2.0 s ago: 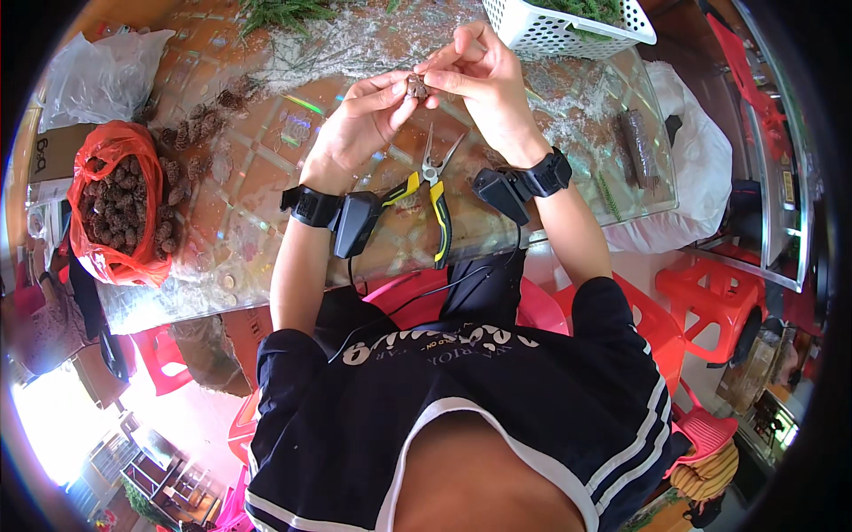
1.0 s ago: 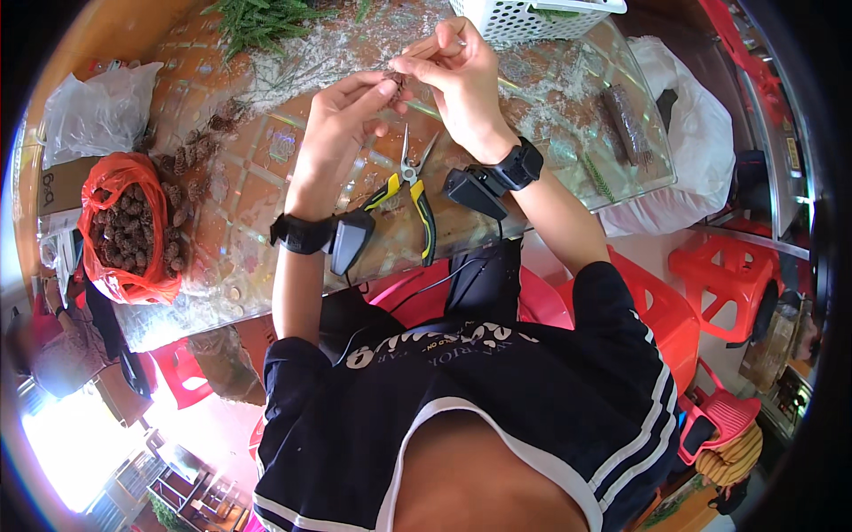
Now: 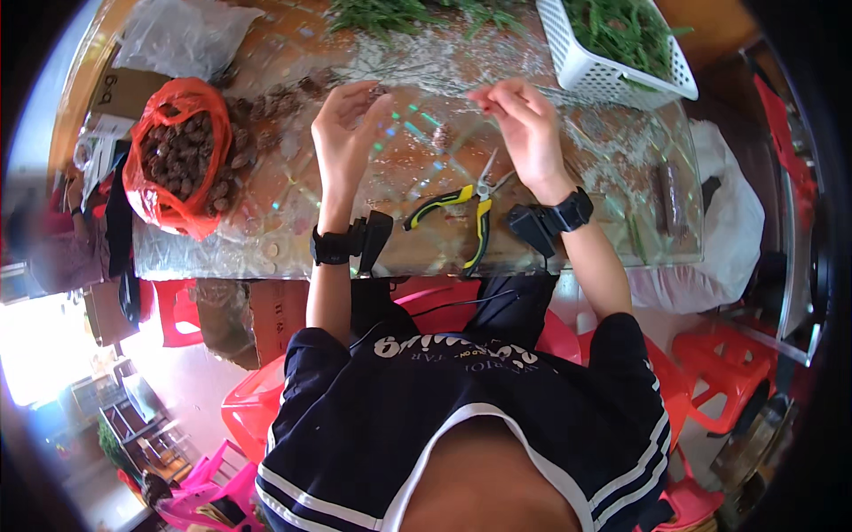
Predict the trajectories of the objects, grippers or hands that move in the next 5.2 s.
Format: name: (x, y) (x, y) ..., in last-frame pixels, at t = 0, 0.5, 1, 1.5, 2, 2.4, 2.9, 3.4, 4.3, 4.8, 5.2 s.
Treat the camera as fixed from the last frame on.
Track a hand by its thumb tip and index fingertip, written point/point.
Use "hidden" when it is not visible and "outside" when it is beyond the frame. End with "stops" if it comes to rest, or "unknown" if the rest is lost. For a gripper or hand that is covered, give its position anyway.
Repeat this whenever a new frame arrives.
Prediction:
small brown pine cone: (377, 93) hidden hidden hidden hidden (279, 141) stops
small brown pine cone: hidden hidden hidden hidden hidden (225, 194) (300, 155) (427, 111) (413, 94) (402, 93) (404, 95)
left hand: (388, 100)/(374, 89) (283, 135)/(266, 139) (242, 169)/(229, 150) (231, 177)/(218, 161) (227, 200)/(217, 189) (229, 201)/(218, 191) (277, 132)/(275, 113) (421, 118)/(436, 93) (395, 100)/(406, 72) (387, 95)/(399, 72) (395, 101)/(406, 77)
right hand: (505, 95)/(499, 93) (527, 83)/(514, 93) (522, 88)/(510, 98) (523, 88)/(513, 101) (508, 96)/(499, 108) (518, 95)/(508, 103) (627, 126)/(619, 128) (571, 163)/(579, 161) (560, 135)/(560, 131) (494, 101)/(487, 90) (500, 102)/(499, 97)

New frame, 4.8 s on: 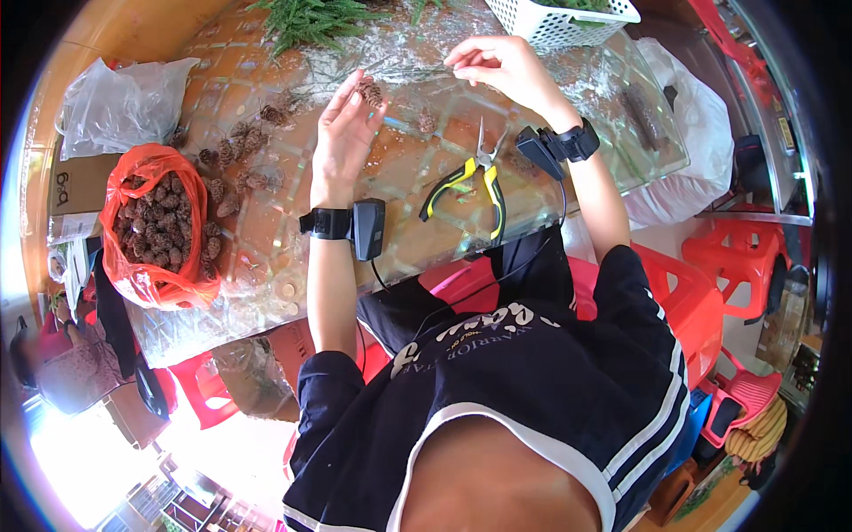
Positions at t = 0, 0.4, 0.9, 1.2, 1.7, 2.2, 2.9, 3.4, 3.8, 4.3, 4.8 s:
small brown pine cone: (370, 92) (373, 93) (385, 100) (390, 102) (391, 107) (394, 108) (386, 105) (386, 102) (386, 100) (391, 103) (393, 102)
thin brown wire: (437, 68) (447, 70) (455, 64) (458, 71) (455, 76) (450, 81) (432, 91) stops
left hand: (356, 97)/(359, 73) (366, 100)/(368, 75) (377, 110)/(384, 78) (380, 112)/(387, 80) (378, 116)/(388, 89) (382, 115)/(395, 91) (369, 111)/(385, 89) unknown
right hand: (462, 73)/(452, 65) (469, 72)/(466, 68) (474, 63)/(470, 62) (474, 66)/(473, 67) (473, 67)/(474, 70) (473, 71)/(470, 72) (458, 91)/(454, 90) stops

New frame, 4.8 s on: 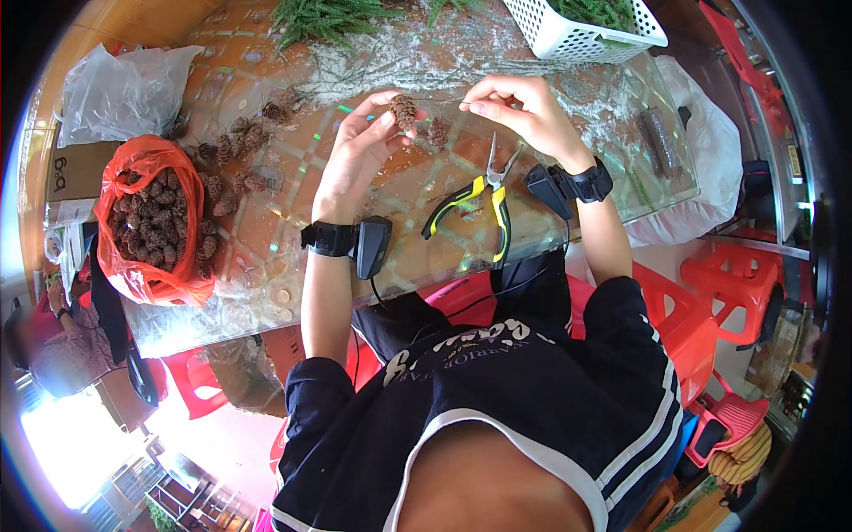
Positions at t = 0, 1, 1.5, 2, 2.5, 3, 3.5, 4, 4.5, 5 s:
small brown pine cone: (403, 112) (399, 118) (400, 117) (404, 112) (395, 103) (406, 114) (425, 128) stops
thin brown wire: (446, 102) (439, 105) (439, 106) (440, 107) (439, 105) (440, 113) (446, 119) stops
left hand: (387, 113)/(400, 96) (383, 117)/(395, 111) (392, 121)/(400, 110) (397, 119)/(407, 88) (385, 110)/(398, 89) (392, 117)/(405, 98) (413, 129)/(421, 114) (412, 131)/(422, 119) (417, 127)/(424, 110) (417, 131)/(424, 100)
right hand: (475, 109)/(467, 107) (471, 113)/(463, 112) (469, 113)/(462, 111) (470, 114)/(462, 112) (472, 113)/(464, 111) (473, 115)/(465, 116) (471, 119)/(465, 121) stops

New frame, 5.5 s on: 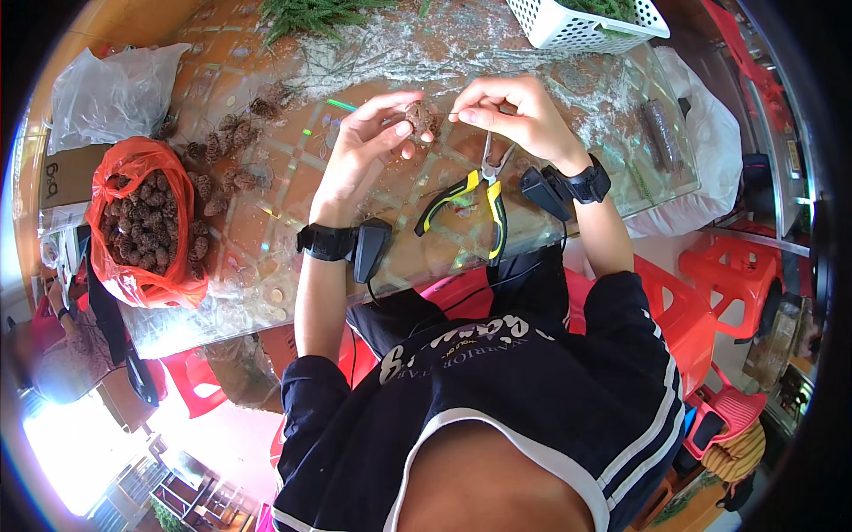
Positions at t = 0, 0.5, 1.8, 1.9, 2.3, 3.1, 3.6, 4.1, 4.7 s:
small brown pine cone: (418, 117) (414, 117) (420, 128) (416, 126) (422, 133) (419, 133) (417, 147) (422, 151) (425, 144)
left hand: (408, 127)/(415, 93) (383, 116)/(412, 94) (400, 120)/(426, 103) (399, 118)/(425, 100) (401, 124)/(426, 98) (399, 132)/(428, 107) (386, 137)/(425, 116) (411, 128)/(432, 134) (408, 126)/(439, 119)

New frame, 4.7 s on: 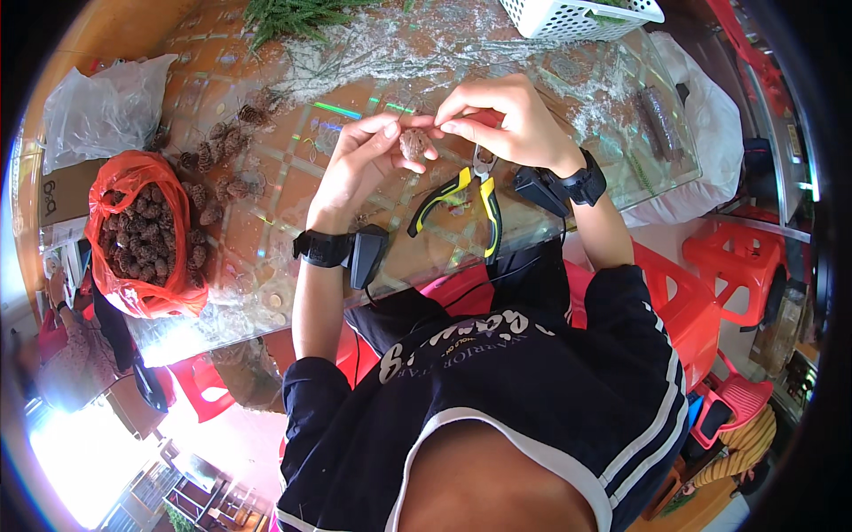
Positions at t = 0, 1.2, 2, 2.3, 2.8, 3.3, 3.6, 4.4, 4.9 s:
small brown pine cone: (413, 144) (418, 131) (424, 141) (427, 148) (425, 140) (428, 146) (416, 130) (398, 117) (294, 106)
left hand: (394, 127)/(426, 117) (399, 120)/(420, 105) (407, 127)/(422, 117) (411, 131)/(420, 124) (420, 134)/(412, 124) (415, 135)/(426, 137) (423, 130)/(410, 117) (413, 121)/(402, 100) (311, 99)/(291, 91)
right hand: (451, 123)/(443, 119) (446, 120)/(431, 101) (434, 118)/(431, 123) (436, 124)/(434, 130) (432, 122)/(438, 125) (440, 123)/(445, 124) (428, 113)/(436, 110) (424, 107)/(419, 100) (457, 81)/(428, 101)

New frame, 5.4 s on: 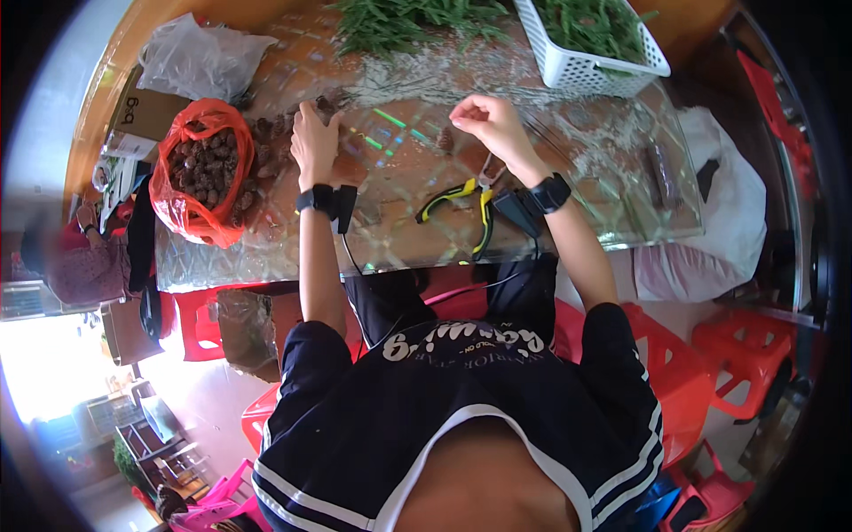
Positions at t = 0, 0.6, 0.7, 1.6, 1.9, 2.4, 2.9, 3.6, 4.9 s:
small brown pine cone: (446, 140) (444, 111) (436, 98) (452, 100) stops
thin brown wire: hidden hidden hidden (505, 106) (489, 96) (484, 98) (485, 93) (482, 99) (482, 91)
left hand: (333, 115)/(315, 107) (434, 123)/(441, 109) (424, 104)/(428, 99) (443, 93)/(447, 87) (456, 100)/(459, 85) (459, 107)/(459, 89) (457, 107)/(463, 90) (456, 109)/(468, 97) (453, 103)/(462, 87)
right hand: (456, 120)/(455, 118) (509, 115)/(508, 111) (528, 119)/(530, 113) (524, 109)/(528, 109) (504, 102)/(504, 95) (498, 105)/(500, 100) (504, 99)/(500, 91) stops

